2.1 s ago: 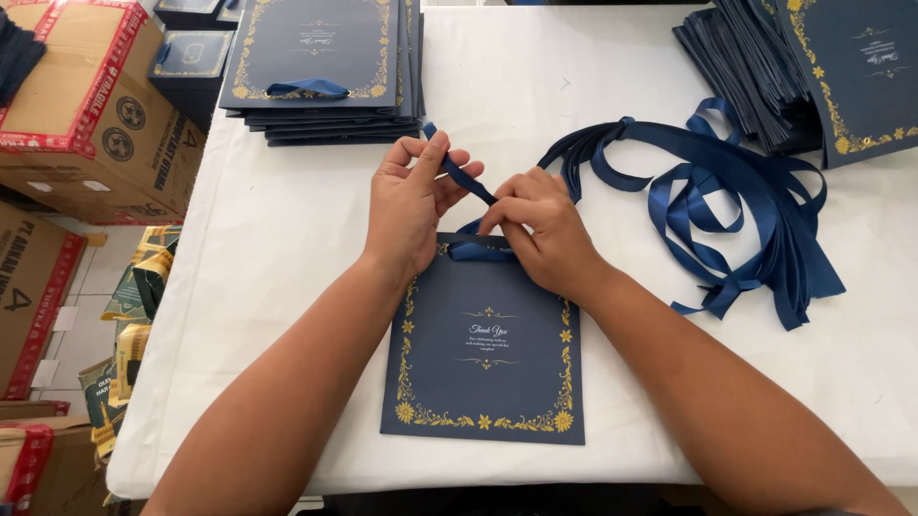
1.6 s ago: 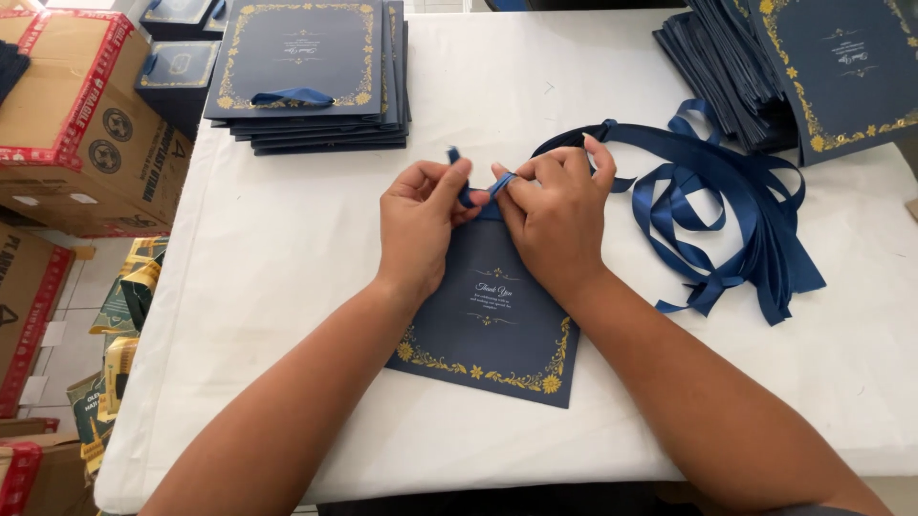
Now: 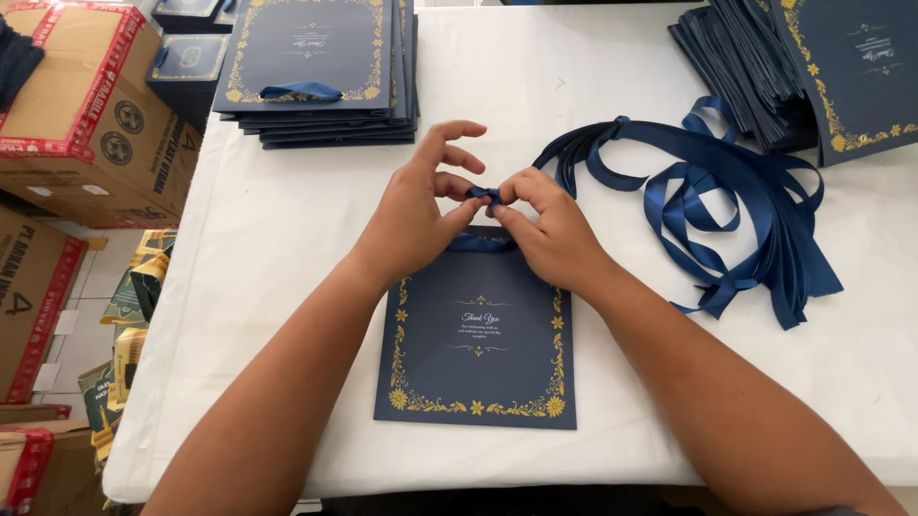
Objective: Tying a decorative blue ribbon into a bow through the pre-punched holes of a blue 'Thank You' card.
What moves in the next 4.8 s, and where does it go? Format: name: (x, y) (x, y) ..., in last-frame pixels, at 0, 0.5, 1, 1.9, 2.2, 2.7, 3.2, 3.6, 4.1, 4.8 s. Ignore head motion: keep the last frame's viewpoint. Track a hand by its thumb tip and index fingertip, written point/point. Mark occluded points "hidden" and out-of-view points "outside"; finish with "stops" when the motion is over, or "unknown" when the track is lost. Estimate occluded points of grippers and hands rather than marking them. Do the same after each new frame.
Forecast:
navy gift bag with gold floral border: (479, 327) (479, 327) (479, 327) (488, 323) (488, 325) (491, 326) (503, 328) stops
blue satin ribbon: (486, 196) (485, 201) (487, 211) (505, 203) (494, 194) (500, 197) (499, 197) (501, 192) (502, 197) (500, 187)
left hand: (471, 209)/(477, 133) (468, 208)/(488, 135) (467, 194)/(470, 95) (500, 197)/(500, 187) (485, 180)/(489, 181) (490, 187)/(494, 191) (486, 186)/(492, 186) (487, 181)/(497, 175) (493, 189)/(496, 185) (493, 179)/(497, 175)
right hand: (503, 208)/(497, 217) (489, 207)/(501, 223) (486, 210)/(486, 201) (510, 191)/(509, 193) (504, 190)/(520, 191) (509, 197)/(505, 189) (508, 194)/(503, 198) (508, 199)/(505, 193) (506, 200)/(503, 195) (510, 189)/(503, 190)

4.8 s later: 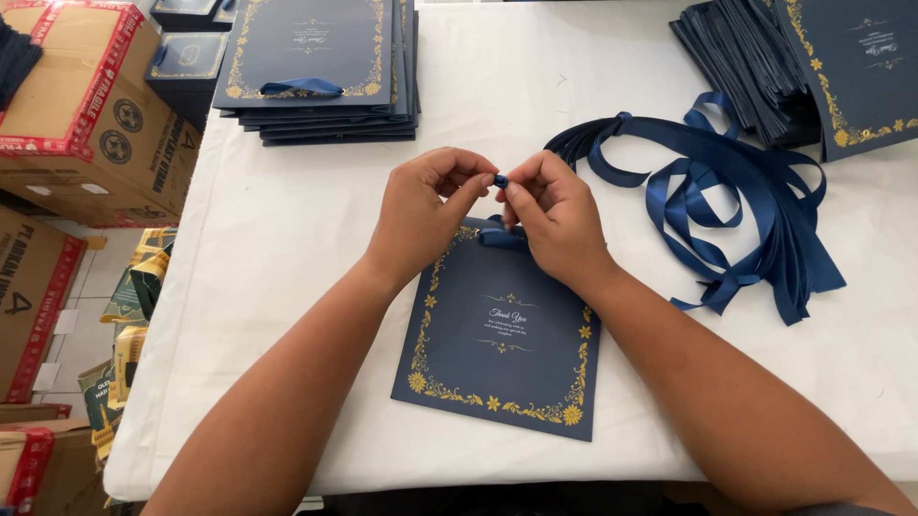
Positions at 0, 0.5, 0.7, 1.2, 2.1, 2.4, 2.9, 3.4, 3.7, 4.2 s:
blue satin ribbon: (501, 183) (503, 176) (501, 175) (499, 177) (490, 198) (486, 201) (489, 191) (498, 195) (489, 198) (488, 207)
left hand: (493, 175)/(497, 171) (493, 170)/(498, 168) (490, 166)/(495, 167) (490, 163)/(492, 168) (491, 205)/(494, 193) (487, 208)/(489, 197) (488, 201)/(491, 182) (489, 190)/(496, 188) (496, 209)/(501, 185) (483, 215)/(492, 200)
right hand: (510, 186)/(503, 187) (513, 176)/(508, 177) (510, 176)/(503, 179) (506, 177)/(503, 185) (503, 193)/(499, 204) (503, 195)/(499, 209) (501, 195)/(498, 199) (506, 197)/(505, 205) (503, 194)/(499, 207) (500, 201)/(498, 212)

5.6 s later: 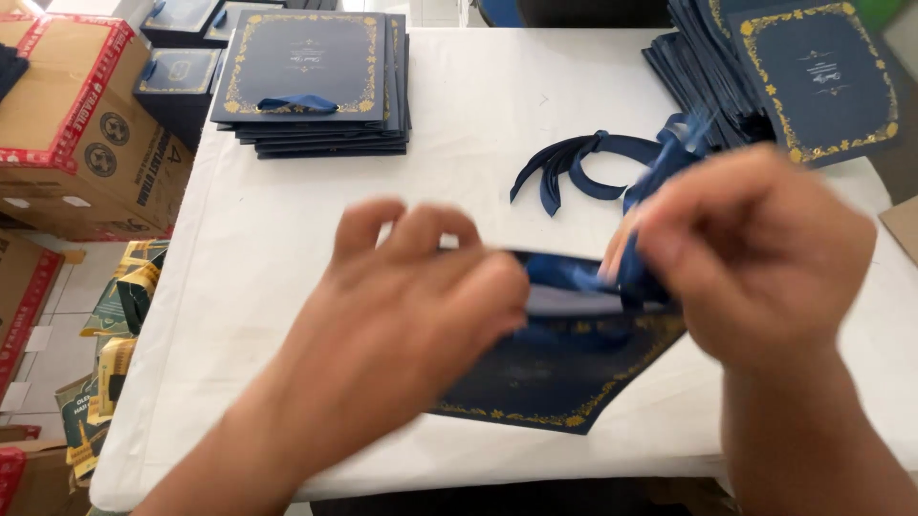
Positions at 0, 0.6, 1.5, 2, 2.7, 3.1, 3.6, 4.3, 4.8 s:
navy gift bag with gold floral border: (538, 344) (579, 463) (597, 245) (489, 307) (487, 322) stops
blue satin ribbon: (631, 258) (572, 494) (506, 195) hidden hidden hidden hidden hidden hidden
blue satin ribbon: hidden hidden hidden hidden (647, 154) (659, 144) (667, 163) (598, 243) (642, 244)
left hand: (515, 305)/(488, 314) outside (430, 208)/(434, 223) (486, 223)/(472, 177) (514, 296)/(493, 218) (510, 297)/(494, 217) (518, 282)/(488, 171) (452, 242)/(426, 245) (500, 273)/(496, 265)
right hand: (648, 217)/(653, 217) outside/(556, 432) (720, 432)/(687, 262) (467, 463)/(477, 338) (606, 151)/(629, 147) (653, 131)/(651, 132) (671, 86)/(662, 106) (747, 202)/(751, 222) (478, 275)/(478, 235)

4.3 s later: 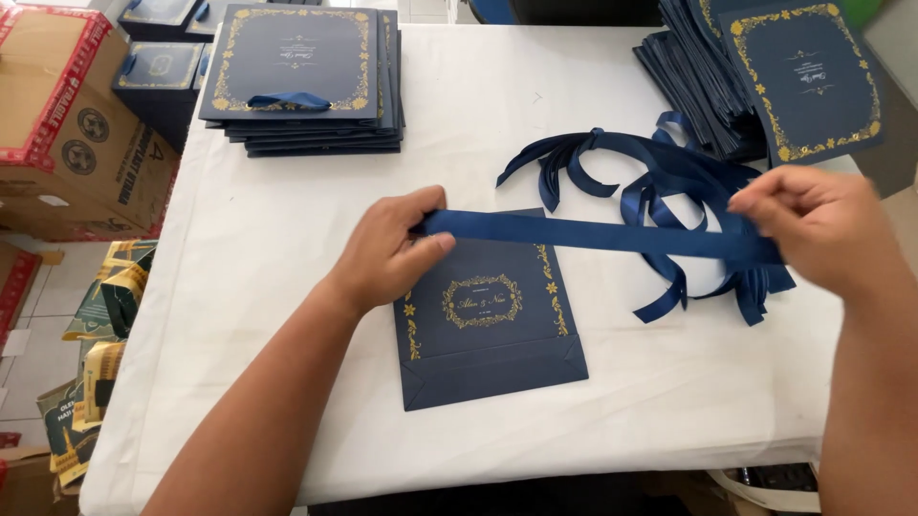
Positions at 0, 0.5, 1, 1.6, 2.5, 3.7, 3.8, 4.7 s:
blue satin ribbon: (595, 235) (638, 236) (629, 230) (636, 234) (642, 248) stops
left hand: (453, 234)/(426, 238) (499, 266)/(494, 259) (500, 235)/(493, 245) (500, 235)/(501, 231) (497, 239)/(501, 230) (499, 253)/(507, 247) (498, 254)/(506, 248) (485, 248)/(496, 233)
right hand: (738, 196)/(742, 215) (478, 268)/(478, 228) (515, 255)/(516, 232) (519, 234)/(518, 238) (517, 243)/(513, 248) (516, 255)/(505, 254) (515, 257)/(505, 257) (515, 239)/(513, 248)

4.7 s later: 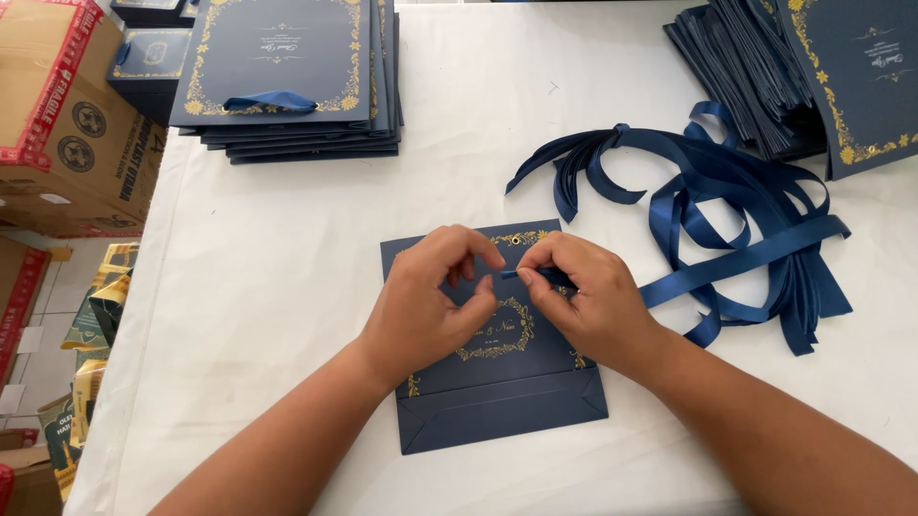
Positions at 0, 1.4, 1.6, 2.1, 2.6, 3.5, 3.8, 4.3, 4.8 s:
navy gift bag with gold floral border: (493, 335) (481, 329) (497, 352) (502, 393) (504, 395) (509, 395) (510, 392) (498, 392) (500, 393)
blue satin ribbon: (671, 285) (684, 275) (684, 287) (676, 287) (673, 286) (677, 281) (675, 283) (650, 301) (641, 272)
left hand: (487, 279)/(500, 263) (482, 247)/(482, 204) (494, 259)/(492, 228) (475, 298)/(484, 283) (464, 275)/(486, 284) (490, 287)/(494, 277) (487, 280)/(495, 258) (433, 206)/(431, 166) (469, 268)/(474, 263)
right hand: (522, 266)/(520, 275) (530, 251)/(528, 249) (525, 252)/(525, 256) (509, 282)/(519, 291) (515, 284)/(523, 289) (510, 285)/(521, 291) (504, 294)/(514, 290) (515, 297)/(509, 231) (523, 297)/(533, 294)

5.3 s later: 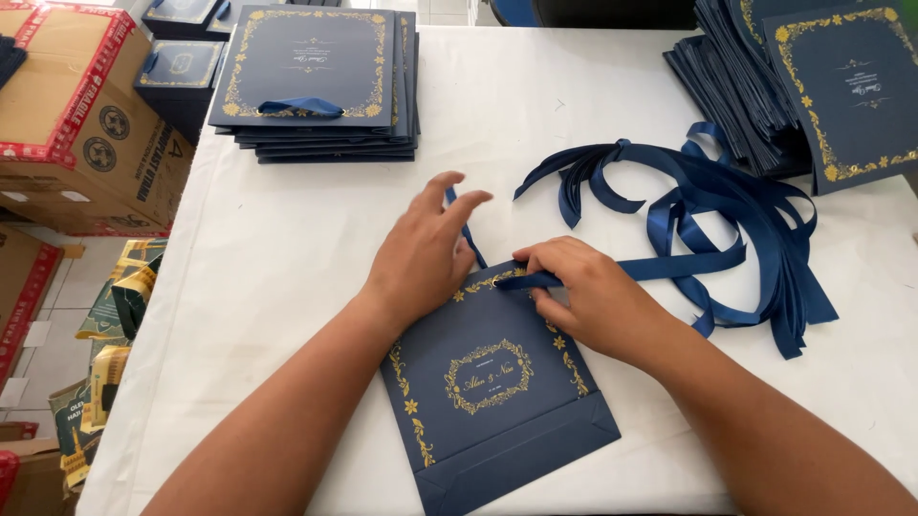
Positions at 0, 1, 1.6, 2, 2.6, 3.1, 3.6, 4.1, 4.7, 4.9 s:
blue satin ribbon: (545, 280) (435, 230) (483, 261) (491, 232) (526, 277) (523, 292) (545, 274) (530, 256) stops
left hand: (456, 241)/(482, 194) (345, 138)/(358, 135) (545, 274)/(542, 254) (426, 185)/(438, 179) (522, 262)/(494, 245) (519, 253)/(492, 229) (521, 267)/(512, 220) (516, 256)/(519, 245) (502, 247)/(508, 244) (518, 254)/(517, 237)
right hand: (537, 289)/(537, 285) (497, 289)/(493, 262) (549, 264)/(533, 216) (576, 244)/(554, 221) (566, 265)/(567, 217) (527, 271)/(530, 227) (525, 275)/(535, 261) (539, 250)/(532, 253) (541, 251)/(533, 257) (535, 252)/(528, 262)

